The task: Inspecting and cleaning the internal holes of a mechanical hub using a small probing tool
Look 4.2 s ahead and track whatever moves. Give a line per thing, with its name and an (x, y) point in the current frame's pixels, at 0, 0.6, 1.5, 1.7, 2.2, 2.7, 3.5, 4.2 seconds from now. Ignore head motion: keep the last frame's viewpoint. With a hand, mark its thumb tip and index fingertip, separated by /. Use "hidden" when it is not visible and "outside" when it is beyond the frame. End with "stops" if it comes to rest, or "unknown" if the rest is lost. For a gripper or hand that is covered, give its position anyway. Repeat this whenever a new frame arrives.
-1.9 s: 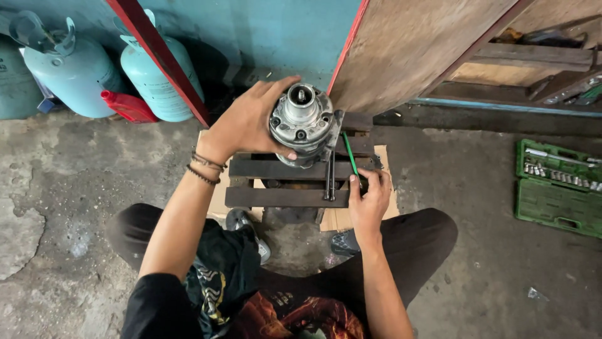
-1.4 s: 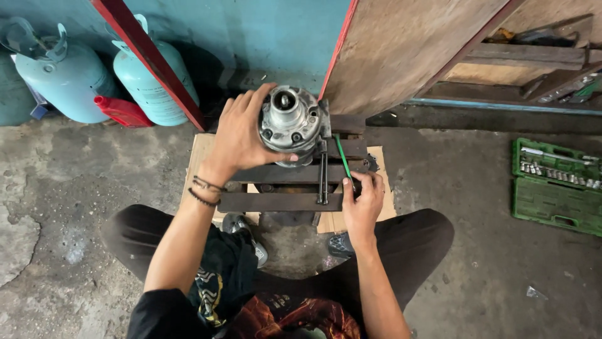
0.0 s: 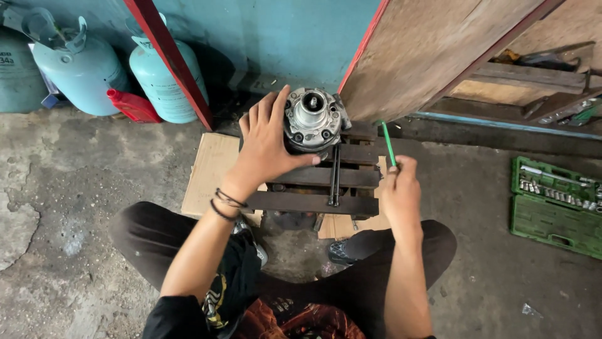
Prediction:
silver metal compressor hub: (313, 122) (308, 134) (309, 132) (308, 132) (310, 133) (310, 136) (299, 137) (301, 136)
green long hex key tool: (389, 149) (348, 165) (334, 172) (325, 172) (327, 176) (329, 179) (351, 175) (344, 109)
left hand: (321, 165)/(287, 86) (339, 137)/(345, 130) (333, 139)/(339, 134) (329, 137)/(333, 137) (334, 141)/(334, 141) (336, 142)/(334, 144) (329, 152)/(332, 152) (327, 137)/(323, 131)
right hand: (398, 173)/(397, 162) (355, 187)/(354, 167) (334, 197)/(340, 167) (316, 200)/(322, 163) (323, 196)/(311, 185) (324, 196)/(315, 191) (370, 187)/(362, 191) (353, 101)/(350, 94)

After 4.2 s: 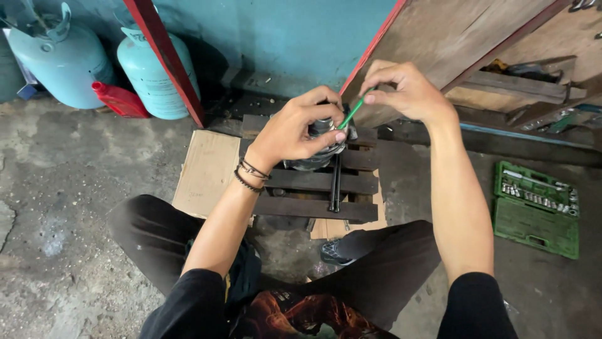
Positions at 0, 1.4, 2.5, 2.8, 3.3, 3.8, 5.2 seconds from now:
silver metal compressor hub: (316, 134) (322, 132) (327, 131) (322, 131) (324, 130) (323, 130) (330, 129)
green long hex key tool: (356, 109) (337, 179) (345, 183) (381, 132) (348, 98) (348, 97) (350, 171)
left hand: (342, 136)/(338, 129) (343, 144)/(349, 141) (351, 147)/(346, 143) (351, 138)/(344, 135) (346, 139)/(338, 130) (342, 138)/(340, 130) (345, 136)/(352, 136)
right hand: (362, 101)/(360, 95) (321, 214)/(318, 180) (340, 213)/(332, 187) (398, 129)/(397, 126) (350, 69)/(342, 53) (354, 66)/(348, 54) (347, 212)/(349, 203)

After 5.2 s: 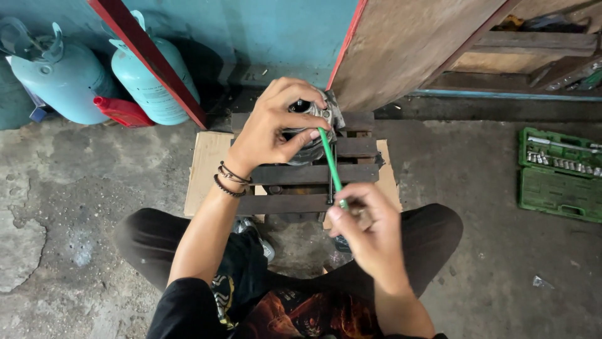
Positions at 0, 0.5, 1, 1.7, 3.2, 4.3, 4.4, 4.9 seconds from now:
green long hex key tool: (332, 167) (313, 171) (355, 154) (323, 87) (309, 178) (326, 89) (326, 89) (354, 99)
left hand: (320, 130)/(329, 129) (312, 139)/(326, 132) (319, 134)/(327, 126) (322, 130)/(318, 123) (307, 130)/(320, 133) (317, 134)/(312, 124) (317, 134)/(312, 124) (315, 129)/(314, 125)
right hand: (332, 210)/(335, 200) (288, 225)/(291, 205) (387, 178)/(381, 160) (324, 51)/(316, 43) (292, 223)/(302, 216) (329, 48)/(319, 38) (331, 47)/(321, 34) (385, 64)/(389, 57)

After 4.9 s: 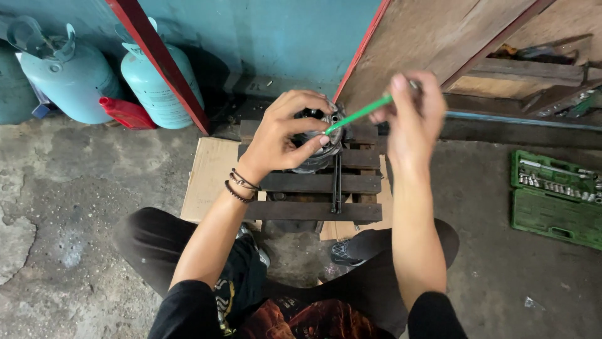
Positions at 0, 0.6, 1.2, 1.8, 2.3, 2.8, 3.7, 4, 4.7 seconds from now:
green long hex key tool: (367, 110) (355, 174) (371, 136) (332, 97) (373, 139) (346, 178) (359, 107) (334, 100) (367, 161)
right hand: (400, 78)/(402, 72) (361, 190)/(374, 194) (397, 134)/(395, 129) (329, 68)/(323, 49) (396, 133)/(411, 137) (345, 208)/(357, 210) (376, 84)/(374, 83) (332, 64)/(323, 51) (391, 175)/(399, 176)

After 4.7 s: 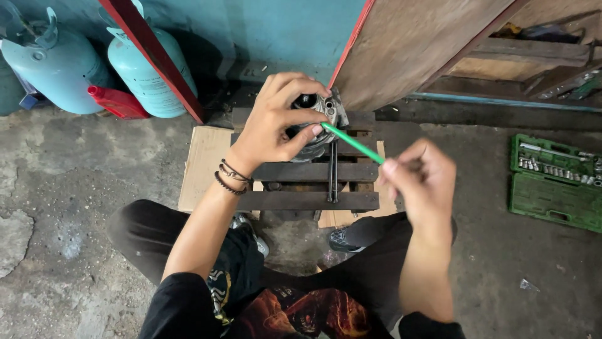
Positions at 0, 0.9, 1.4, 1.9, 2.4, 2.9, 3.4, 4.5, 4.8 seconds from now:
green long hex key tool: (363, 150) (370, 136) (333, 89) (327, 84) (371, 124) (345, 169) (367, 151) (326, 85) (364, 94)
right hand: (387, 164)/(396, 165) (400, 142)/(403, 132) (339, 62)/(337, 41) (328, 52)/(323, 29) (406, 123)/(418, 124) (344, 211)/(361, 205) (395, 175)/(399, 170) (319, 53)/(316, 33) (387, 77)/(401, 42)

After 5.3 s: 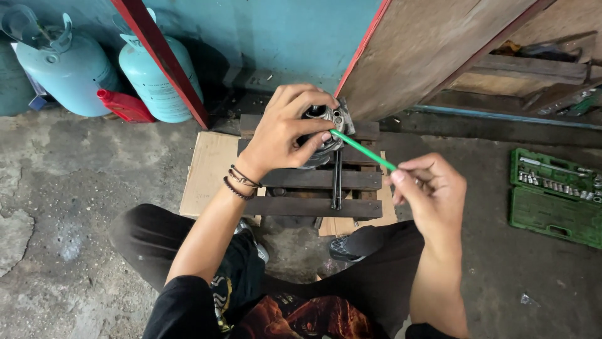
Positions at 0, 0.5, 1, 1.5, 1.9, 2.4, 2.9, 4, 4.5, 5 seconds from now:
green long hex key tool: (372, 155) (372, 127) (327, 96) (357, 93) (376, 144) (356, 170) (374, 146) (350, 94) (375, 141) (351, 172)
right hand: (396, 175)/(402, 167) (400, 129)/(399, 124) (316, 69)/(312, 50) (374, 56)/(373, 41) (405, 152)/(420, 158) (365, 210)/(378, 202) (405, 157)/(406, 157) (362, 59)/(367, 38) (411, 147)/(426, 149) (361, 218)/(376, 211)

